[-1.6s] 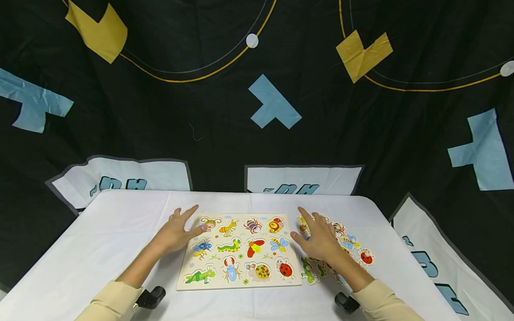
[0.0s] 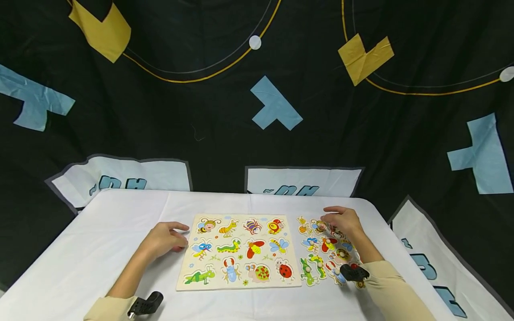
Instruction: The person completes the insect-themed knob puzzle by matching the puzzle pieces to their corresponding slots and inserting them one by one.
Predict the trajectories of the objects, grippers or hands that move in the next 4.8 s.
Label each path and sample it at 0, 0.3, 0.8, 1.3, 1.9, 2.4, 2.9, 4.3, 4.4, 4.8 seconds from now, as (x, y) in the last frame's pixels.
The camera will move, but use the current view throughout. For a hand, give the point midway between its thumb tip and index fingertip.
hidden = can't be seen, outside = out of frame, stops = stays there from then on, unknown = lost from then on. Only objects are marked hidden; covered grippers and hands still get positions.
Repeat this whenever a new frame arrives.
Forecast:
bee puzzle piece: (317, 226) (317, 226) (317, 226) (317, 225) (317, 225) (317, 225) (316, 225) (307, 217) (304, 218) (295, 218)
right hand: (316, 212) (317, 216) (314, 219) (313, 221) (311, 223) (311, 224) (311, 223) (301, 215) (299, 215) (289, 215)

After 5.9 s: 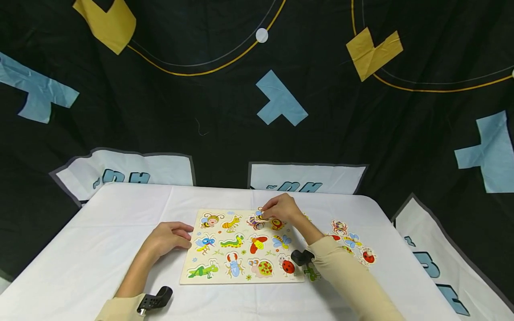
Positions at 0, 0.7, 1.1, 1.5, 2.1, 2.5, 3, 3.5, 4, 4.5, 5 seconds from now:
bee puzzle piece: (263, 215) (241, 214) (231, 214) (221, 214) (212, 217) stops
right hand: (257, 213) (235, 213) (226, 212) (217, 212) (208, 215) (204, 218) (203, 218) (203, 219) (202, 219) (204, 218) (210, 216)

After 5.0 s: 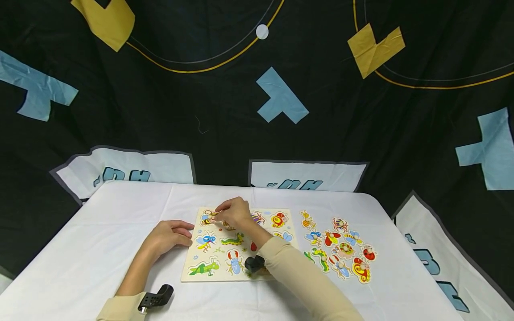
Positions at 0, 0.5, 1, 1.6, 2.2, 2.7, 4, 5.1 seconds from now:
right hand: (211, 214) (223, 208) (236, 205) (251, 203) (269, 202) (285, 200) (298, 214) (298, 218)

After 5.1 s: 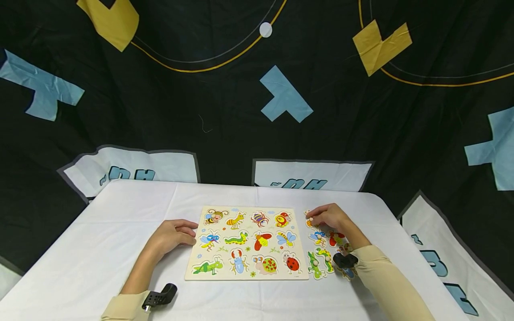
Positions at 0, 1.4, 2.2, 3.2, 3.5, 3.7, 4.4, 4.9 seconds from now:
orange ant puzzle piece: (311, 219) (310, 219) (303, 219) (286, 216) (278, 215) (274, 215) (260, 215) (250, 216)
right hand: (302, 218) (302, 217) (295, 214) (279, 211) (272, 211) (268, 211) (254, 211) (245, 213)

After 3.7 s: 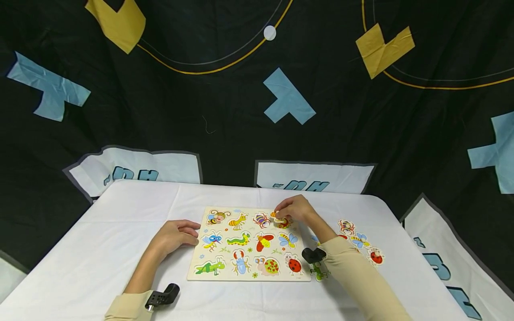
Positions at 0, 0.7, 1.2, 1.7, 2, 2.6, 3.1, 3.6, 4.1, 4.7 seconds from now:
orange ant puzzle piece: (276, 216) (263, 216) (253, 216) (245, 217) (240, 218) (235, 219) stops
right hand: (270, 212) (256, 212) (247, 214) (239, 213) (235, 216) (230, 217) stops

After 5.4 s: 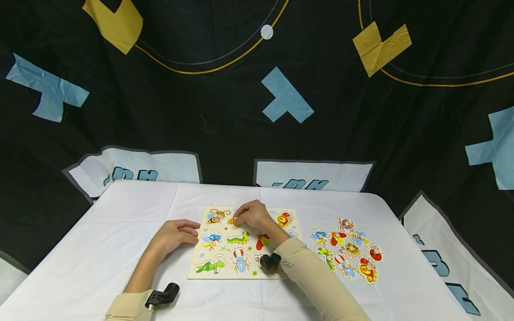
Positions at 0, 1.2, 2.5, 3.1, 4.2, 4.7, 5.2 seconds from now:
right hand: (229, 219) (247, 211) (280, 202) (298, 200) (329, 204) (336, 210) (339, 217)

